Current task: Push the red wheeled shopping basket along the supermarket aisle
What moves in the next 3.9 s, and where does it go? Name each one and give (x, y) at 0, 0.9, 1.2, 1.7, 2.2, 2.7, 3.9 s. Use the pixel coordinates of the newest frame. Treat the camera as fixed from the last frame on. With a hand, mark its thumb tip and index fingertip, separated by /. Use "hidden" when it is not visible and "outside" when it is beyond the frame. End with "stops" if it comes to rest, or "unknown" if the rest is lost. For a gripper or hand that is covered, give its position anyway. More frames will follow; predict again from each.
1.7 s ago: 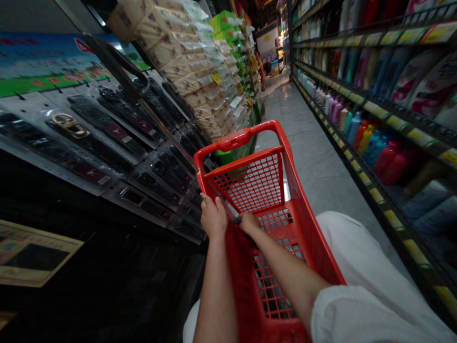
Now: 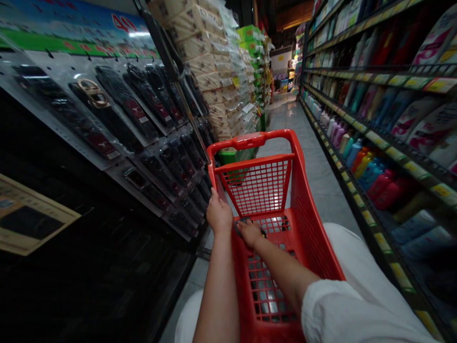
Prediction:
dark grey cleaning cloth: (245, 228) (260, 225) (282, 217) (288, 228) (283, 216) (282, 224) (250, 242)
right hand: (243, 230)/(237, 228) (260, 230)/(253, 225) (280, 219)/(278, 215) (279, 232)/(281, 225) (281, 220)/(280, 212) (275, 226)/(277, 219) (246, 259)/(239, 245)

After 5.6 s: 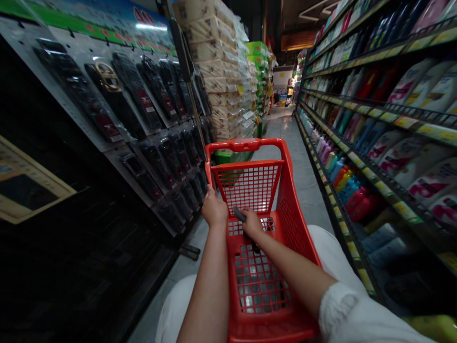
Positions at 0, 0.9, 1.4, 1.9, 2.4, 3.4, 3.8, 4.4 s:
red wheeled shopping basket: (258, 233) (256, 221) (256, 218) stops
dark grey cleaning cloth: (241, 216) (232, 177) (258, 176) (259, 178) (271, 194) (254, 175) (224, 178) (226, 180)
right hand: (244, 221)/(237, 211) (235, 190)/(226, 181) (247, 186)/(251, 172) (257, 189)/(253, 176) (267, 199)/(273, 184) (247, 187)/(252, 171) (224, 188)/(216, 180) (227, 190)/(219, 184)

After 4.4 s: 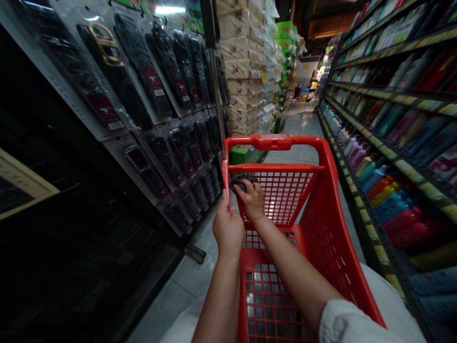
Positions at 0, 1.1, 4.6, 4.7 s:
dark grey cleaning cloth: (243, 183) (247, 180) (257, 214) (255, 221)
right hand: (243, 195)/(234, 187) (244, 193)/(234, 187) (261, 226)/(249, 219) (260, 232)/(248, 227)

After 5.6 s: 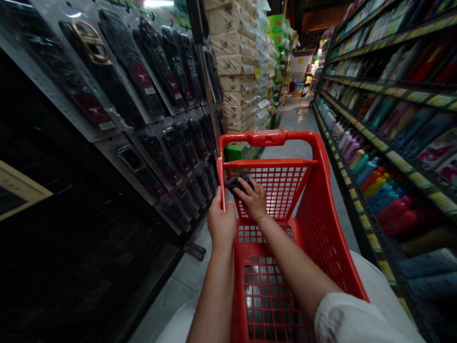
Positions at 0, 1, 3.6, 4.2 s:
red wheeled shopping basket: (278, 232) (275, 234) hidden (277, 251)
dark grey cleaning cloth: (240, 183) (284, 217) hidden (233, 243)
right hand: (241, 194)/(233, 189) (285, 225)/(286, 215) unknown

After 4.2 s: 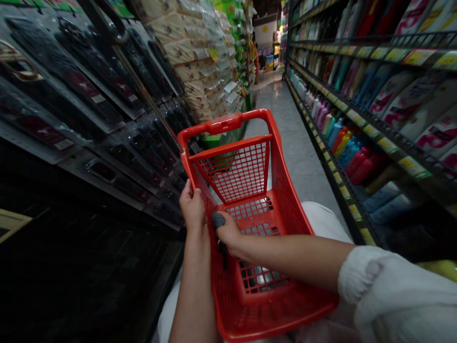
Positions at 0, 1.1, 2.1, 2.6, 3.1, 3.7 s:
dark grey cleaning cloth: (218, 223) (227, 225) (274, 201) (268, 191) (260, 178) (272, 177)
left hand: (199, 189)/(192, 175) (202, 190)/(192, 176) (215, 196)/(210, 182) (217, 196)/(212, 185) (215, 196)/(213, 190) (214, 197)/(214, 193)
right hand: (214, 228)/(211, 208) (230, 233)/(223, 227) (261, 204)/(264, 201) unknown

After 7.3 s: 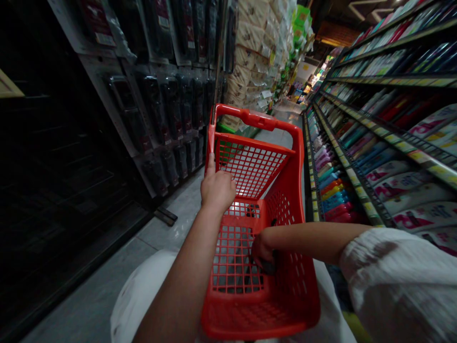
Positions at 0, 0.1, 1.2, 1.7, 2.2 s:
dark grey cleaning cloth: (267, 265) (266, 264) (272, 251) (278, 211) (277, 241)
right hand: (271, 262)/(265, 268) (271, 254)/(264, 265) (276, 252)/(268, 257) (281, 214)/(277, 215) (282, 242)/(275, 247)

